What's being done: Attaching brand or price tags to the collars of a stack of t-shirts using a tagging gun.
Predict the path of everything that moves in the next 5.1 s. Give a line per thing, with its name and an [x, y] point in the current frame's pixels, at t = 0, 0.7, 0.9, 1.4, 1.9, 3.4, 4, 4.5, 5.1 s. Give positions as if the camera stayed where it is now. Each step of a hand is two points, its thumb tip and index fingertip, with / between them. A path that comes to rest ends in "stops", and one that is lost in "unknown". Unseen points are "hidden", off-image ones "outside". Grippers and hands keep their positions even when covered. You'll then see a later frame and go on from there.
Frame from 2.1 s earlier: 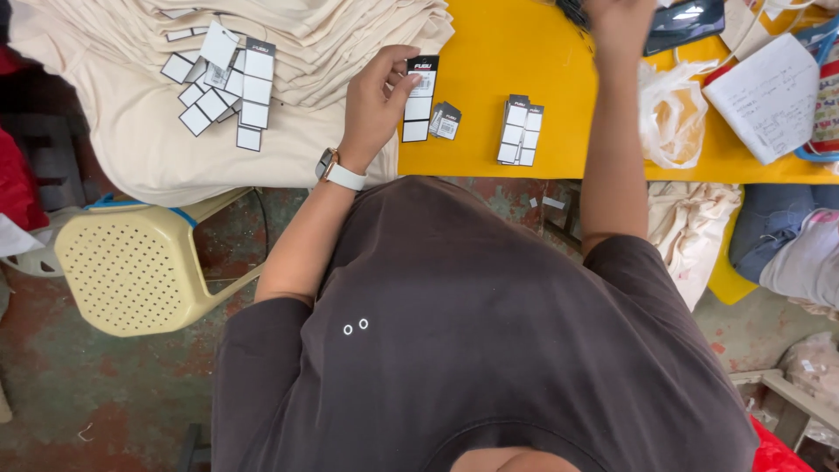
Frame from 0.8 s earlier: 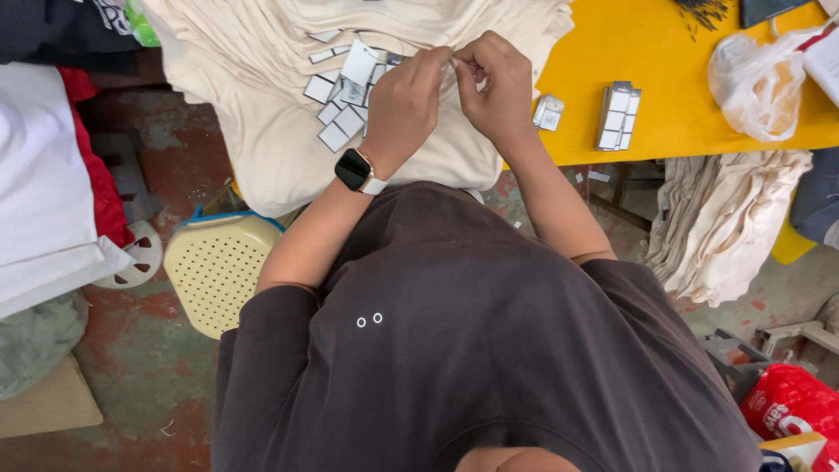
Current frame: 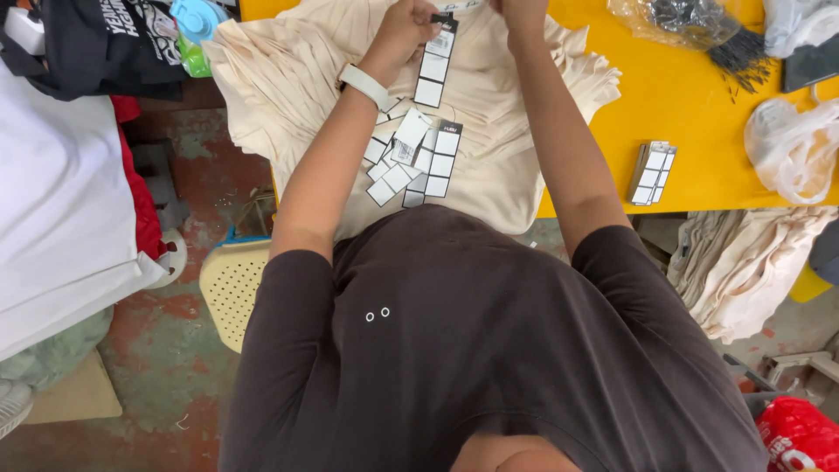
black and white hang tag set: [435, 60] [431, 80] [431, 82] [430, 83] hidden hidden [446, 68] [439, 68] [424, 77]
left hand: [439, 30]/[438, 21] [424, 39]/[433, 43] [420, 40]/[431, 43] [429, 36]/[434, 42] [431, 47]/[430, 35] [478, 65]/[486, 58] [488, 61]/[491, 65] [459, 39]/[459, 41] [432, 26]/[430, 37]

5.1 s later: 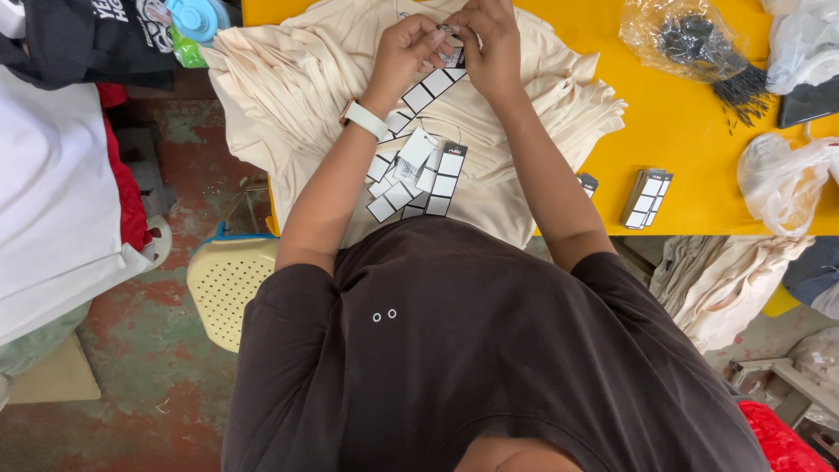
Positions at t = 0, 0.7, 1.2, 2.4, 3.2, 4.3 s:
black and white hang tag set: [433, 85] [434, 86] [484, 121] stops
cream t-shirt: [430, 94] [430, 94] [430, 94] [462, 114] [495, 108] [495, 108]
left hand: [443, 32]/[441, 42] [438, 37]/[449, 51] [431, 44]/[435, 36] [414, 126]/[417, 108] [602, 202]/[597, 202] [667, 167]/[666, 160]
right hand: [461, 22]/[447, 23] [467, 34]/[447, 37] [507, 20]/outside [615, 170]/[628, 166] [672, 187]/[684, 186] [782, 83]/[821, 90]

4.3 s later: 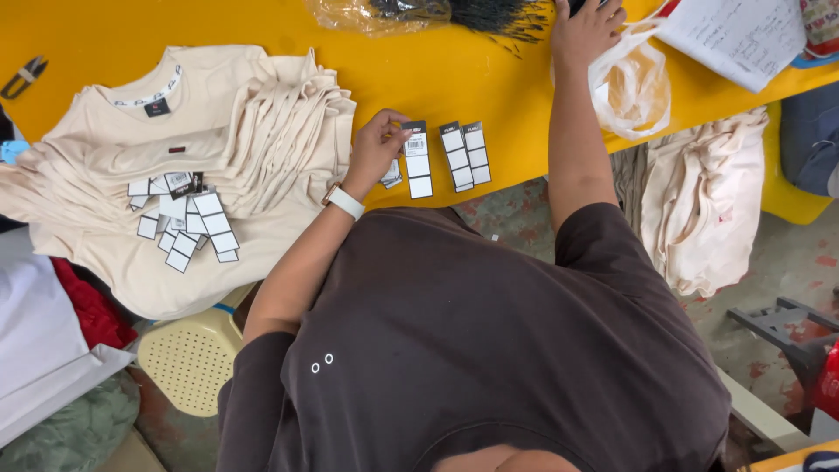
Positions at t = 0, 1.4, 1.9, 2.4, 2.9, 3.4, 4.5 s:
black and white hang tag set: [417, 159] [426, 164] [418, 164] [348, 133] [249, 160] hidden [219, 127]
cream t-shirt: [177, 128] [177, 128] [177, 128] [177, 128] [177, 128] [177, 128] [245, 113]
left hand: [409, 130]/[409, 124] [420, 135]/[416, 131] [412, 136]/[408, 129] [334, 109]/[330, 99] [232, 135]/[232, 124] [186, 156]/[192, 150] [195, 104]/[193, 91]

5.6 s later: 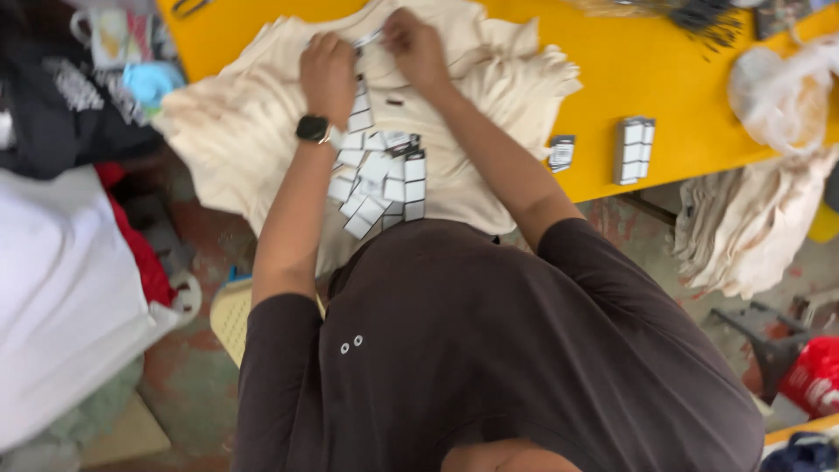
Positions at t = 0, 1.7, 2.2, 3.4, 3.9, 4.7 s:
cream t-shirt: [391, 87] [371, 94] stops
left hand: [351, 55]/[349, 62] [321, 61]/[325, 63] [331, 51]/[315, 50] [325, 55]/[331, 53] [338, 61]/[330, 51] [346, 57]/[337, 45]
right hand: [390, 41]/[384, 33] [333, 53]/[329, 53] [332, 61]/[331, 58] [336, 57]/[333, 62] [344, 48]/[334, 51] [349, 50]/[331, 54]

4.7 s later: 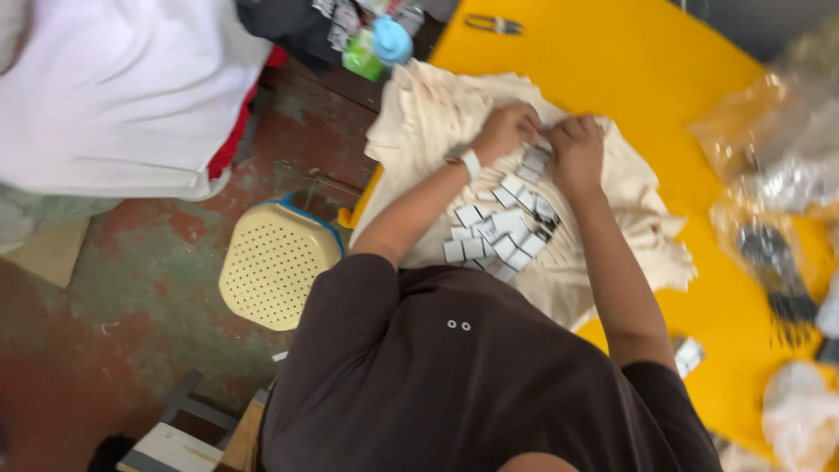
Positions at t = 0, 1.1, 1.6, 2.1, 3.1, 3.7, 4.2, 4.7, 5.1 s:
black and white hang tag set: [531, 167] [531, 179] [523, 220] stops
black and white hang tag set: hidden hidden hidden hidden hidden hidden [692, 373] [671, 355] [694, 374]
cream t-shirt: [551, 177] [551, 177] [576, 179] [579, 175] [559, 211] [545, 206] stops
left hand: [535, 137]/[538, 127] [560, 141]/[548, 142] [523, 135]/[533, 115] [517, 127]/[548, 90] [520, 172]/[538, 117] [487, 211]/[494, 183] [635, 353]/[641, 326] [641, 343]/[637, 339] [708, 357]/[701, 355]
right hand: [553, 138]/[538, 131] [559, 133]/[554, 129] [653, 170]/[671, 155] [606, 194]/[607, 183] [589, 260]/[573, 236] [650, 325]/[656, 314] [635, 331]/[639, 330] [683, 339]/[696, 339] [738, 351]/[736, 347]

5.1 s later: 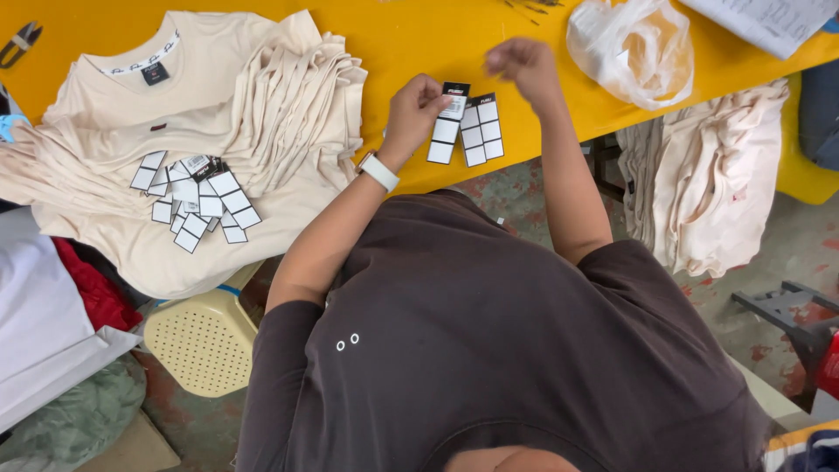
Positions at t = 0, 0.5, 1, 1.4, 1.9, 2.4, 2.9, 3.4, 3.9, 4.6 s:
black and white hang tag set: [447, 123] [426, 120] [463, 84] [409, 136] [272, 163] [174, 167] [172, 157] [171, 101] [209, 115] [215, 119]
cream t-shirt: [163, 108] [163, 108] [163, 108] [163, 108] [163, 108] [163, 108] [163, 108] [163, 108] [206, 104] [206, 106]
left hand: [449, 96]/[436, 102] [432, 98]/[428, 87] [455, 81]/[461, 84] [410, 106]/[402, 99] [273, 138]/[265, 123] [171, 162]/[174, 149] [141, 152]/[149, 153] [161, 61]/[144, 66] [182, 87]/[184, 72] [191, 81]/[195, 82]
right hand: [491, 58]/[488, 57] outside [471, 62]/[474, 64] [402, 67]/[396, 55] [290, 132]/[277, 123] [191, 144]/[189, 138] [183, 132]/[167, 126] [205, 27]/[200, 16] [223, 66]/[205, 59] [205, 73]/[178, 65]

